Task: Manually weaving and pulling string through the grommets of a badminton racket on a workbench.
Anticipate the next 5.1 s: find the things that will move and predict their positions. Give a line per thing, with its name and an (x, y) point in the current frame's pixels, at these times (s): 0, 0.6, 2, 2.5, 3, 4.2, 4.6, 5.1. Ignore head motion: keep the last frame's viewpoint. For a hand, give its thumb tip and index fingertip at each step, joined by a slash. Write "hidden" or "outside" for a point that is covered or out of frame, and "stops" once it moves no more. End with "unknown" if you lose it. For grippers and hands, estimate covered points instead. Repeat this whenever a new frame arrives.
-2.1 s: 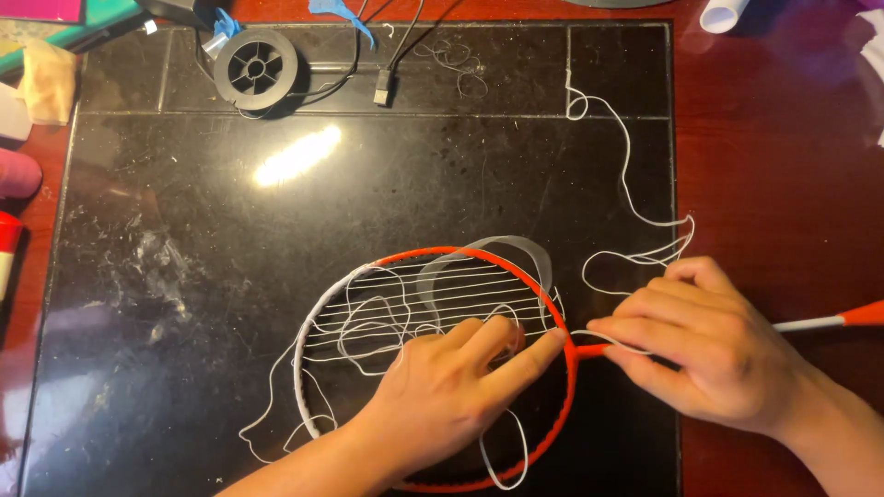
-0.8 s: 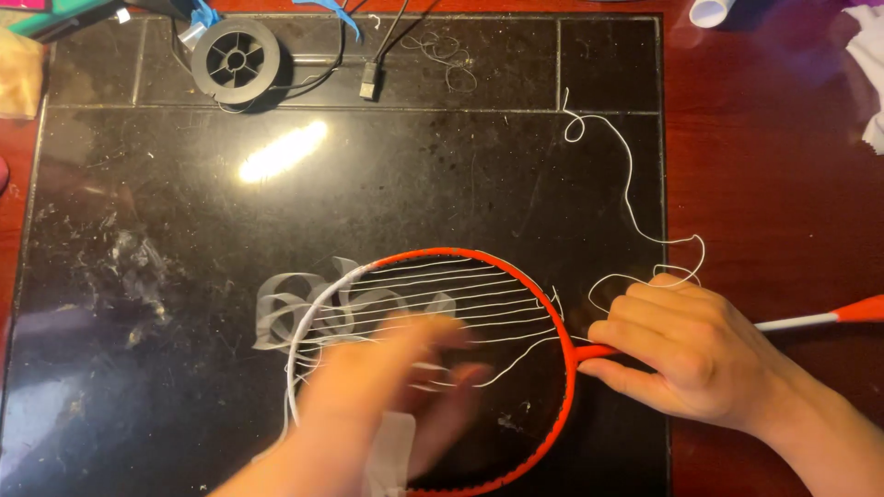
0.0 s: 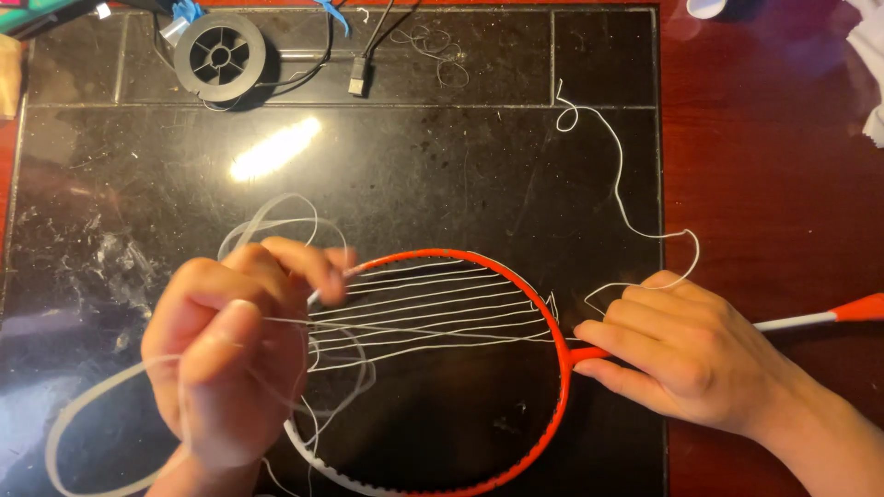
red and white badminton racket: (424, 371) (418, 373) (446, 364) (478, 354) (518, 326) (485, 348) (504, 340) (511, 344)
white racket string: (304, 329) (194, 357) hidden (175, 361) outside (354, 374) (375, 368) (387, 377)
left hand: (284, 309)/(294, 327) (406, 343)/(375, 340) unknown
right hand: (585, 370)/(585, 334) (588, 371)/(596, 343) (623, 359)/(633, 335) (647, 349)/(653, 332) (665, 321)/(677, 302) (439, 347)/(429, 322) (431, 356)/(420, 326) (437, 358)/(433, 335)

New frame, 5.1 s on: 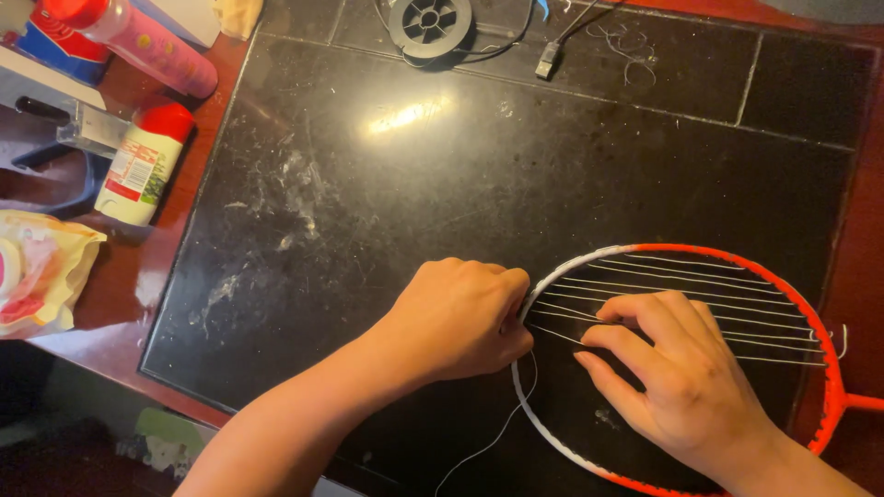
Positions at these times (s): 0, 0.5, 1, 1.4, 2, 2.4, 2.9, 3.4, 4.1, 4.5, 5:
white racket string: (533, 363) (534, 363) (540, 359) (543, 352) (499, 301) (442, 246) (499, 306) (530, 343) (427, 248) (493, 255) (469, 252)
left hand: (522, 333)/(498, 321) (523, 330)/(496, 317) (514, 327)/(512, 316) (514, 327)/(514, 318) (468, 263)/(456, 247) (371, 162)/(362, 161) (477, 303)/(485, 265) (503, 319)/(488, 316) (361, 173)/(346, 175) (418, 210)/(431, 182) (509, 330)/(502, 319)

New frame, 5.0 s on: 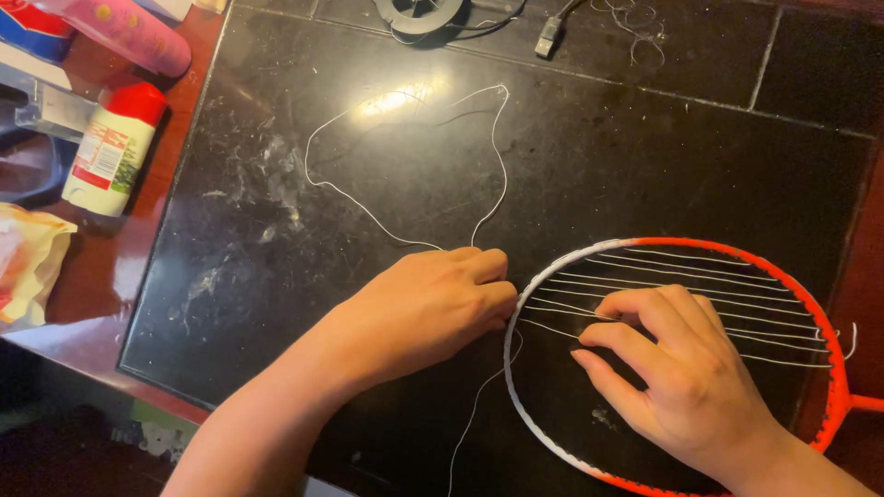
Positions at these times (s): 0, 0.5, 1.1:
white racket string: (456, 246) (357, 216) (378, 186)
left hand: (498, 330)/(491, 317) (195, 100)/(190, 102) (498, 333)/(488, 323)

